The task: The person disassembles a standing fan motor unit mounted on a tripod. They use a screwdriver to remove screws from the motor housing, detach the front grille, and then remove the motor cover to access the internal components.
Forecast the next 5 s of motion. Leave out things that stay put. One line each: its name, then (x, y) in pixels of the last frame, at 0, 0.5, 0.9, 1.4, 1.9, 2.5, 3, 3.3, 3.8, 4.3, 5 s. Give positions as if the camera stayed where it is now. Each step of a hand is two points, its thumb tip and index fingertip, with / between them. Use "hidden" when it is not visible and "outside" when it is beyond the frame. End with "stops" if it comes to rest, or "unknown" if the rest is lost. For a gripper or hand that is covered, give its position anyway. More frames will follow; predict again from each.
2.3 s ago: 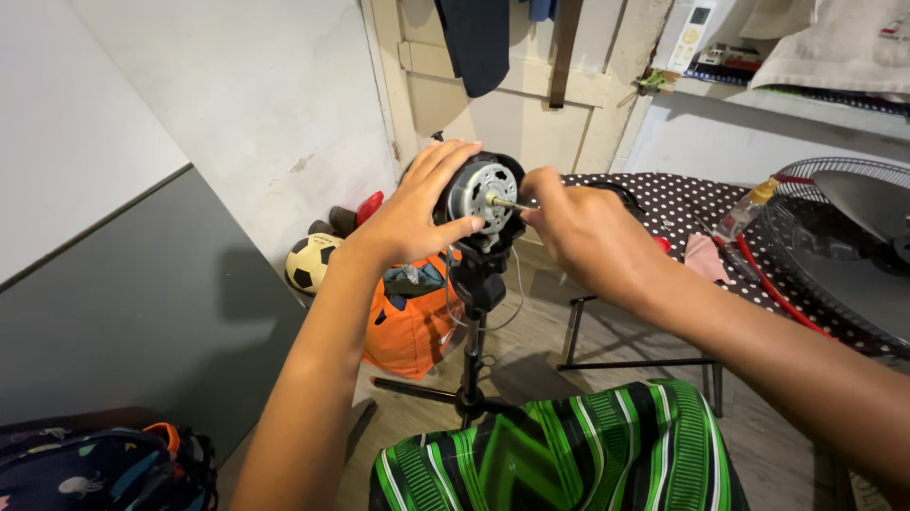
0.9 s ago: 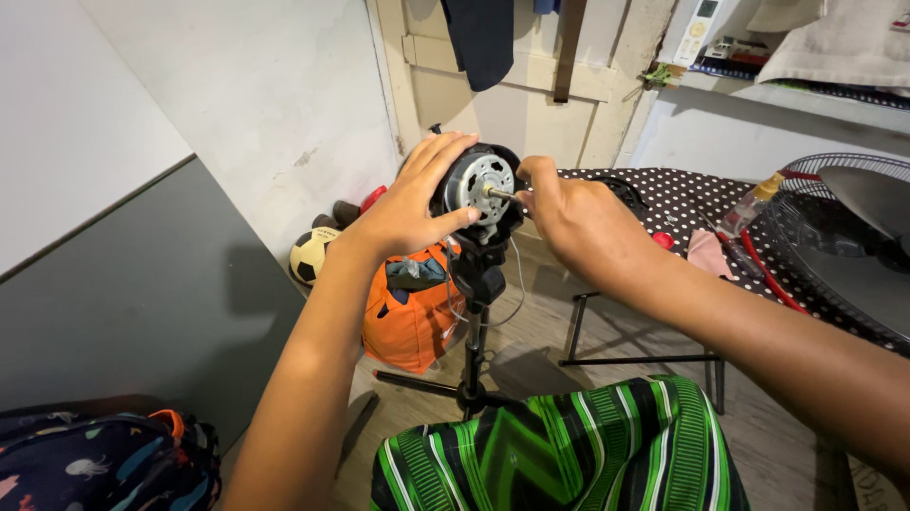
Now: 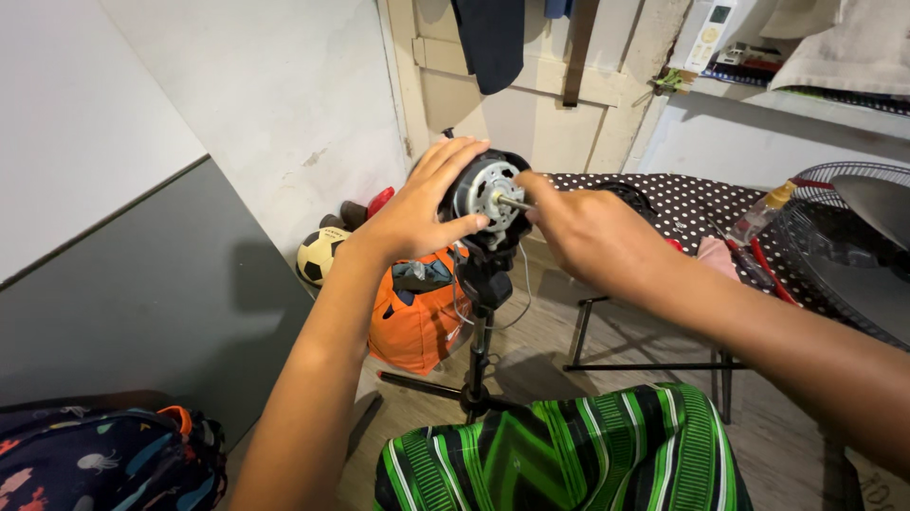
black fan motor unit on stand: (485, 190) (483, 189) (485, 189) (485, 190) (484, 189) (482, 190) (486, 173) (506, 159) (511, 161) stops
metal motor shaft: (516, 203) (514, 201) (507, 199) (517, 202) (516, 202) (513, 204) (524, 179) (551, 162) (557, 167) (557, 169) (561, 173)
left hand: (485, 228)/(485, 144) (484, 227)/(483, 145) (485, 228)/(485, 144) (484, 227)/(488, 143) (483, 226)/(486, 143) (483, 235)/(480, 144) (482, 216)/(500, 143) (507, 198)/(531, 116) (511, 207)/(528, 129) (515, 208)/(528, 133) (518, 209)/(530, 131)
right hand: (531, 220)/(529, 185) (530, 215)/(525, 183) (542, 223)/(520, 193) (543, 212)/(552, 172) (532, 199)/(547, 164) (529, 207)/(544, 173) (549, 191)/(548, 165) (567, 166)/(578, 138) (598, 179)/(574, 147) (582, 172)/(591, 122) (613, 178)/(569, 149)

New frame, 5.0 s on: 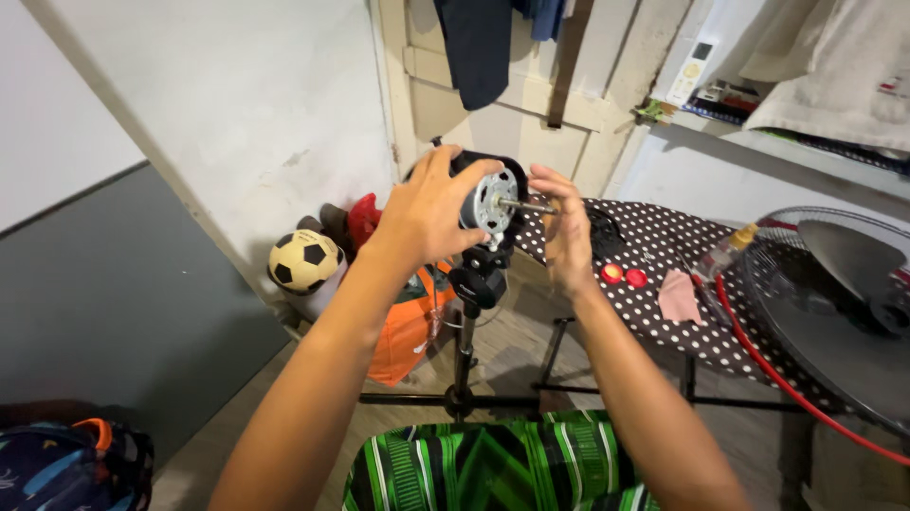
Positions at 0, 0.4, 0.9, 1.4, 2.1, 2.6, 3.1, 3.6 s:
black fan motor unit on stand: (479, 196) (468, 200) stops
left hand: (482, 241)/(496, 164) (556, 247)/(584, 262) (544, 216)/(560, 213) (552, 221)/(570, 216) stops
right hand: (576, 218)/(536, 184) (529, 240)/(528, 195) (583, 238)/(577, 228) (487, 230)/(499, 194) (494, 236)/(503, 193) (491, 237)/(498, 201) (493, 237)/(499, 201) (497, 237)/(507, 195)

